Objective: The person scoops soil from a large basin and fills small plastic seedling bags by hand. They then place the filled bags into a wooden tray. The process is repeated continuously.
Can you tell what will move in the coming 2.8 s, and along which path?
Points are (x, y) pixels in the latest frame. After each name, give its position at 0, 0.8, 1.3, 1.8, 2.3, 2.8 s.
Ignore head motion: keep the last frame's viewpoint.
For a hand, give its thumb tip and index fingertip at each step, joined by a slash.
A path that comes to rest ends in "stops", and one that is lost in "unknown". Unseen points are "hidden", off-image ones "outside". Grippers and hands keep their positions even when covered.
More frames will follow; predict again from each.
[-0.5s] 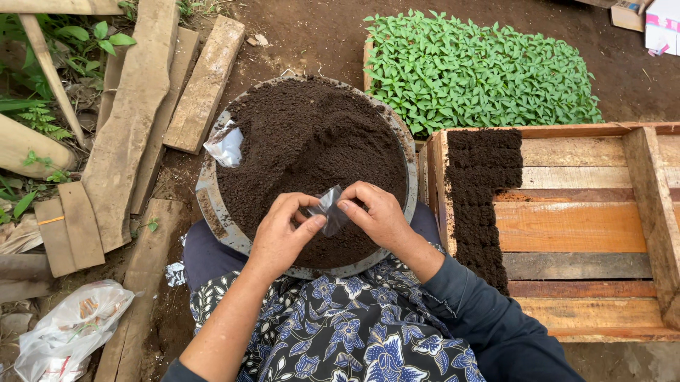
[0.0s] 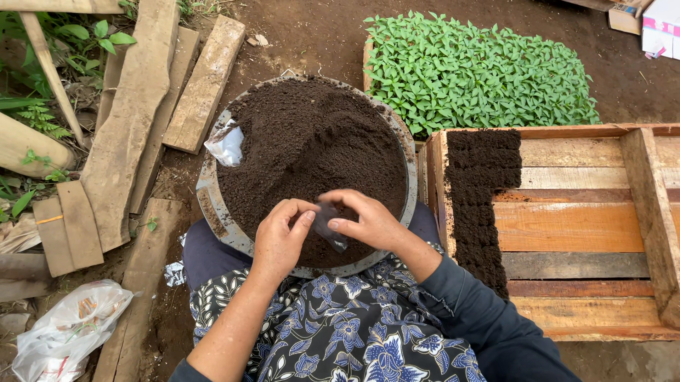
small clear plastic seedling bag: (325, 215) (328, 203) (324, 209) (332, 204) (318, 205) (290, 197)
shiny crinkled plastic seedling bag: (335, 238) (320, 252) stops
left hand: (312, 211)/(317, 211) (313, 203)/(312, 202) (320, 213)/(326, 199) (342, 217)/(334, 226) (296, 201)/(309, 187) (247, 190)/(283, 182)
right hand: (326, 219)/(322, 195) (349, 193)/(350, 184) (357, 136)/(333, 136) (337, 193)/(329, 179) (320, 219)/(316, 188) (311, 192)/(310, 166)

